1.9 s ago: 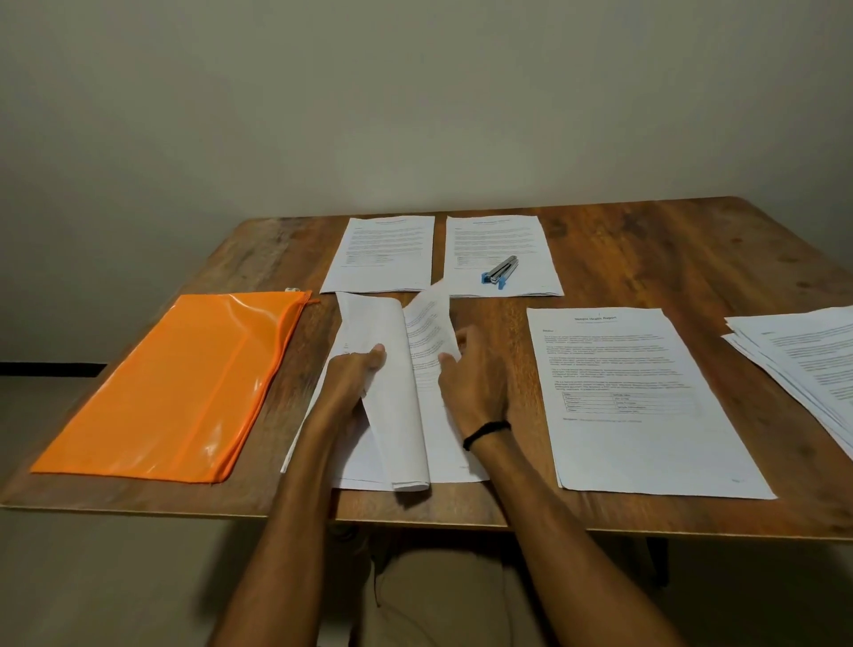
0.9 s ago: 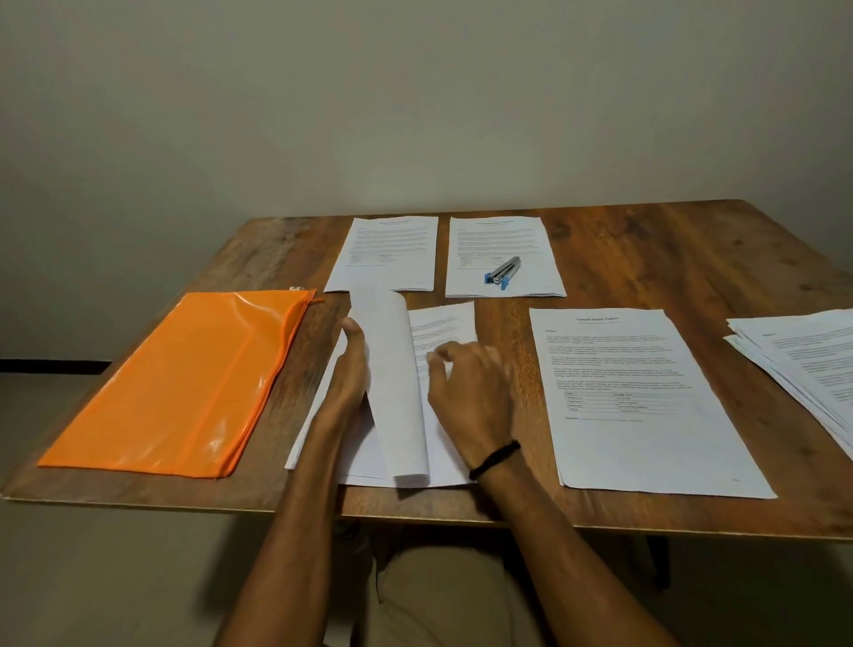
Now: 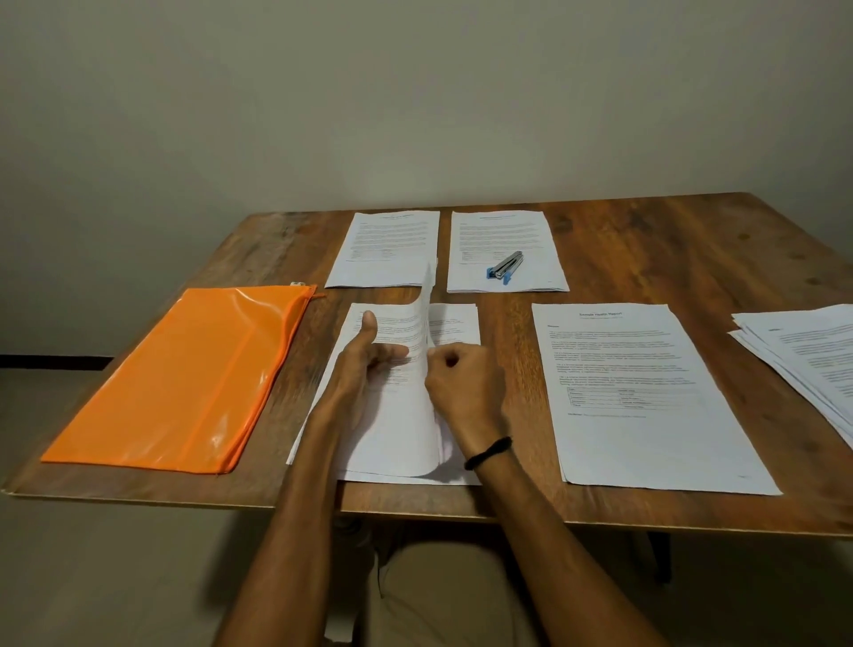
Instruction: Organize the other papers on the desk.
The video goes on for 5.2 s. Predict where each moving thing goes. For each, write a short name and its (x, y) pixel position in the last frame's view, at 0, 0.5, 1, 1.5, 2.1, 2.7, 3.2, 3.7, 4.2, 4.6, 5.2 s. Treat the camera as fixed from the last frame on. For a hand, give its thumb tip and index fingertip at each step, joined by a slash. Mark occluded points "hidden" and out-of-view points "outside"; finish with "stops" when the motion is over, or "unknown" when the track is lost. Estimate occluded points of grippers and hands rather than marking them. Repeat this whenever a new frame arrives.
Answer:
printed report title page: (641, 390) (641, 390) (641, 390) (641, 390) (641, 390) (641, 390) (641, 390) (631, 397) (606, 393) (730, 293) (557, 395)
stack of printed pages: (391, 394) (402, 391) (399, 385) (404, 388) (379, 397) (520, 426) stops
printed white sheet: hidden hidden hidden (447, 371) (452, 374) (590, 354) (603, 365) (496, 386) (477, 391) (489, 397) (523, 485)
left hand: (375, 309)/(418, 346) (414, 354)/(409, 343) (385, 331)/(395, 339) (406, 338)/(401, 338) (415, 335)/(411, 330) (508, 294)/(493, 318) (534, 316)/(534, 346) (463, 350)/(455, 329) (444, 368)/(436, 342) (451, 373)/(430, 332) (507, 336)/(495, 356)
right hand: (430, 347)/(425, 363) (439, 355)/(441, 375) (381, 376)/(406, 358) (451, 353)/(472, 342) (496, 337)/(498, 334) (650, 338)/(646, 332) (642, 326)/(617, 314) (645, 345)/(678, 359) (661, 367)/(685, 365) (784, 312)/(792, 304) (614, 369)/(614, 365)

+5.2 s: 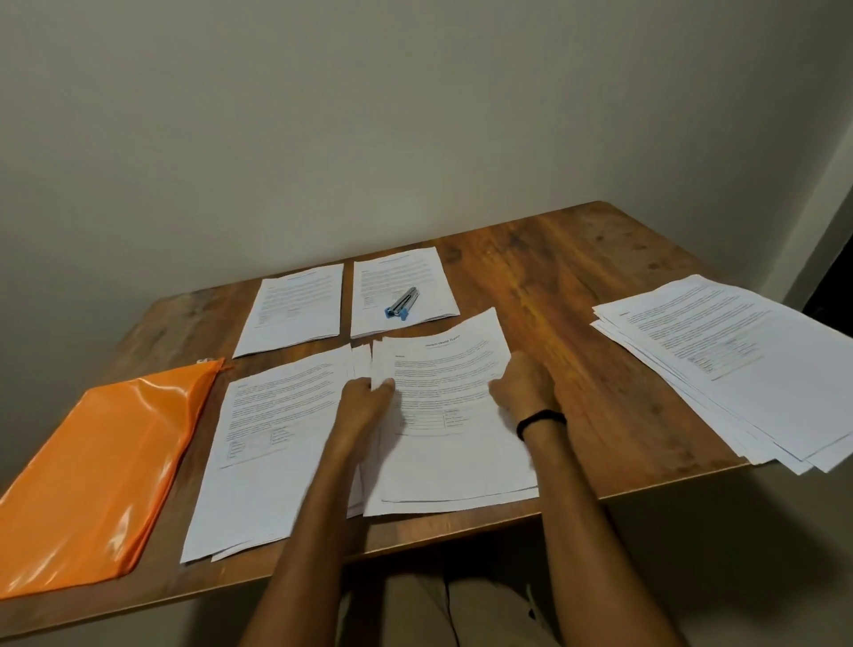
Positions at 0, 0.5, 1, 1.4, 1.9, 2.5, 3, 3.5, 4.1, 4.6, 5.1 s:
printed report title page: (449, 414) (503, 397) stops
stack of printed pages: (276, 447) (276, 447) (257, 448) (234, 447) (220, 454) (212, 454) (226, 457) (233, 458) (240, 459) (244, 458) (250, 459)
printed white sheet: (433, 507) (521, 486) hidden hidden hidden hidden hidden hidden hidden hidden hidden
left hand: (394, 371)/(391, 390) (450, 373)/(443, 359) (316, 408)/(307, 395) (303, 371)/(298, 400) (276, 400)/(266, 419) (233, 400)/(239, 418) (275, 413)/(244, 396) (266, 426)/(277, 410) (274, 415)/(270, 427) (259, 387)/(272, 417) (260, 407)/(271, 428)
right hand: (493, 379)/(495, 374) (513, 387)/(532, 378) (361, 396)/(370, 402) (302, 413)/(320, 388) (292, 416)/(308, 414) (337, 406)/(338, 408) (322, 412)/(339, 408) (334, 404)/(345, 394) (299, 418)/(315, 404) (253, 449)/(256, 459) (289, 425)/(315, 417)

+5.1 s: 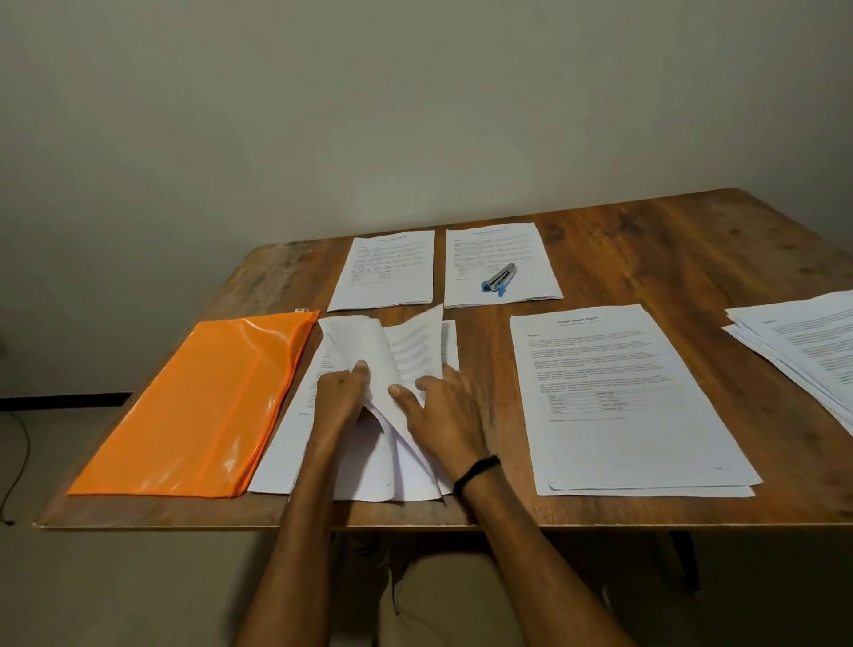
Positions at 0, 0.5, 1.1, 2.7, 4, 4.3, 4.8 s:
printed report title page: (621, 394) (621, 394) (621, 394) (621, 394) (592, 397) (653, 338) (578, 375)
stack of printed pages: (367, 414) (360, 414) (338, 424) stops
few printed white sheets: (420, 360) (424, 397) (475, 339) (470, 365) (444, 422) (462, 419) (465, 437)
left hand: (365, 363)/(370, 385) (370, 356)/(375, 374) (391, 351)/(369, 337) (400, 312)/(420, 320) (405, 394)/(403, 368) (425, 393)/(418, 369) (465, 366)/(472, 362)
right hand: (395, 386)/(414, 382) (385, 385)/(408, 393) (521, 342)/(519, 334) (529, 334)/(521, 335) (607, 373)/(651, 360) (688, 314)/(690, 307) (607, 347)/(616, 349)

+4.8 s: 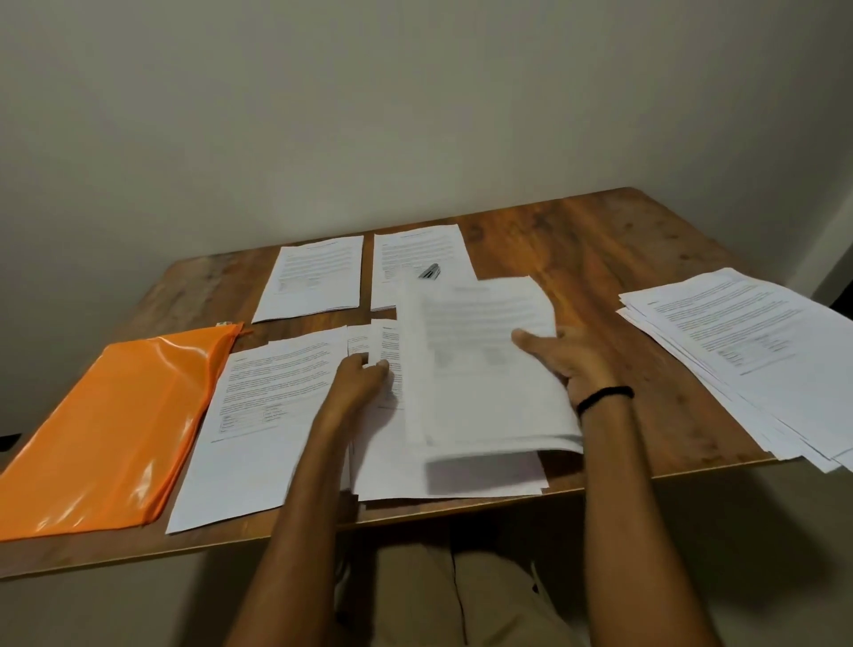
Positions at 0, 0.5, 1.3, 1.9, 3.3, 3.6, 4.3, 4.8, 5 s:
printed report title page: (486, 363) (462, 390) (501, 389) (517, 388) (503, 387) (503, 386) (497, 385) (492, 384) (486, 382)
stack of printed pages: (264, 424) (264, 424) (270, 424) (252, 423) (270, 451) stops
few printed white sheets: (389, 434) (459, 486) hidden hidden hidden hidden hidden hidden hidden
printed white sheet: hidden hidden (369, 365) (363, 393) (363, 364) (366, 371) (450, 390) (402, 400) (399, 400)
left hand: (385, 365)/(392, 360) (414, 371)/(403, 351) (380, 374)/(339, 358) (338, 389)/(328, 385) (323, 358)/(315, 341) (330, 362)/(320, 347) (408, 380)/(394, 372) (392, 362)/(397, 376) (409, 367)/(415, 372)
right hand: (511, 335)/(521, 336) (506, 364)/(513, 367) (500, 344)/(514, 331) (356, 379)/(360, 368) (527, 361)/(574, 362) (533, 359)/(563, 350) unknown

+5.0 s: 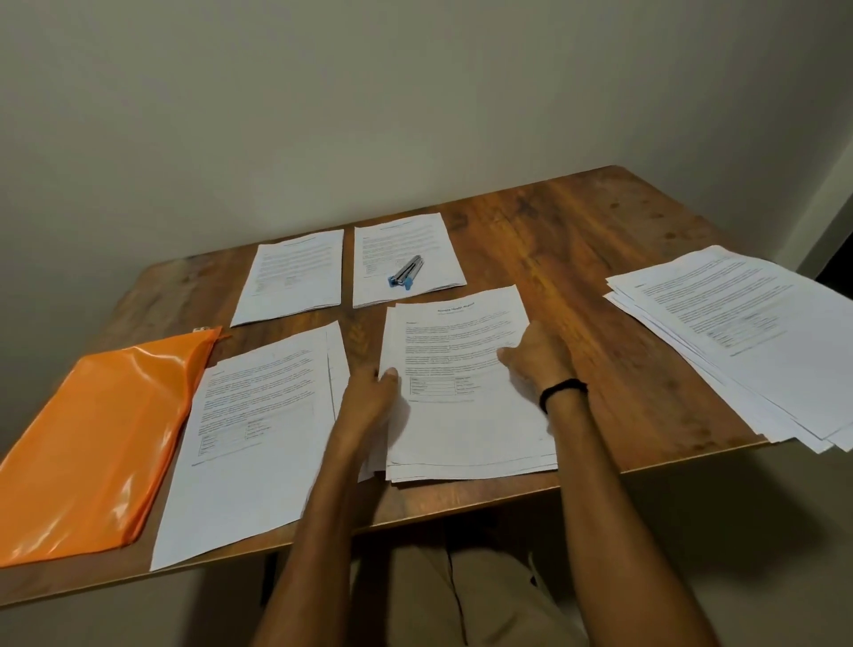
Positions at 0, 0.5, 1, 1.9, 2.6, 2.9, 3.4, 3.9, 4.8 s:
printed report title page: (469, 380) (491, 380) (472, 391) stops
stack of printed pages: (253, 438) (253, 438) (252, 442) (203, 454) (264, 443) (262, 442) (278, 439) (217, 526) (300, 446)
printed white sheet: hidden (339, 362) (330, 369) (309, 411) (360, 391) (352, 380) (364, 234) (280, 420) (293, 433)
left hand: (392, 367)/(399, 371) (411, 375)/(409, 383) (294, 422)/(279, 388) (238, 352)/(247, 372) (335, 429)/(300, 403) (334, 432)/(300, 400) (297, 424)/(278, 400) (190, 410)/(214, 442) (224, 426)/(234, 410)
right hand: (500, 351)/(502, 340) (518, 355)/(548, 341) (306, 401)/(319, 397) (311, 396)/(323, 375) (354, 370)/(392, 355) (342, 365)/(358, 366) (387, 237)/(416, 240) (317, 393)/(337, 378) (332, 396)/(350, 385)

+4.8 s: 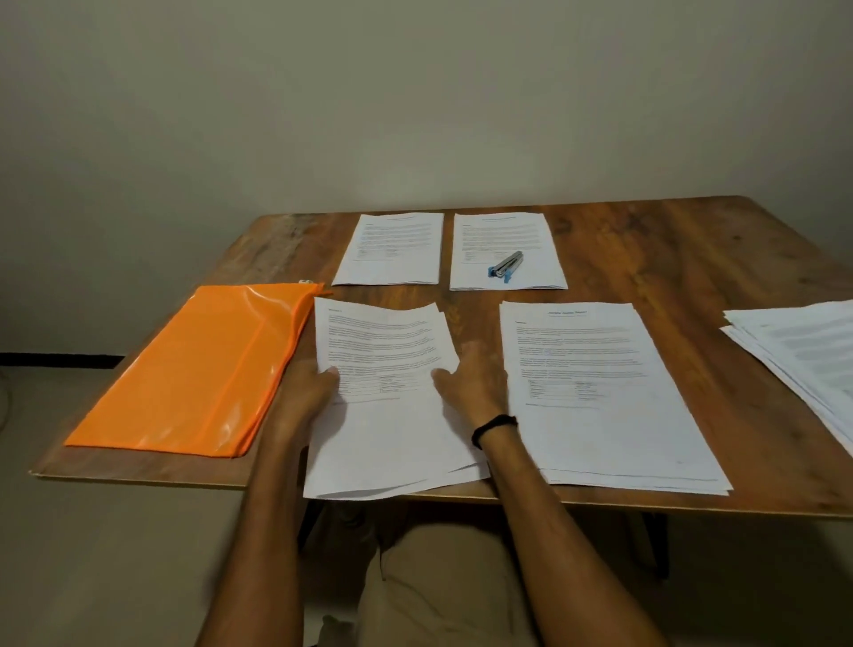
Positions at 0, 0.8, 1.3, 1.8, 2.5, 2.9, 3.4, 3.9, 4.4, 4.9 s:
printed report title page: (600, 390) (600, 394) (660, 293) (435, 395) (491, 254) (476, 262) (468, 272) (475, 282) (476, 288) (486, 294)
stack of printed pages: (397, 407) (417, 404) (432, 404) hidden hidden hidden hidden hidden hidden hidden
printed white sheet: (391, 394) (418, 394) (431, 395) hidden hidden hidden hidden hidden hidden hidden
left hand: (333, 372)/(340, 360) (371, 368)/(368, 376) (386, 369)/(384, 373) (375, 352)/(379, 365) (388, 260)/(371, 250) (375, 292)/(373, 281) (374, 317)/(373, 301) (375, 315)/(382, 302) (419, 302)/(415, 281) (432, 295)/(421, 276)
right hand: (431, 368)/(448, 362) (582, 358)/(621, 345) (659, 259)/(638, 244) (453, 361)/(493, 342) (521, 251)/(532, 244) (515, 283)/(515, 274) (513, 312)/(512, 313) (525, 300)/(524, 291) (520, 301)/(532, 295) (492, 302)/(500, 279)

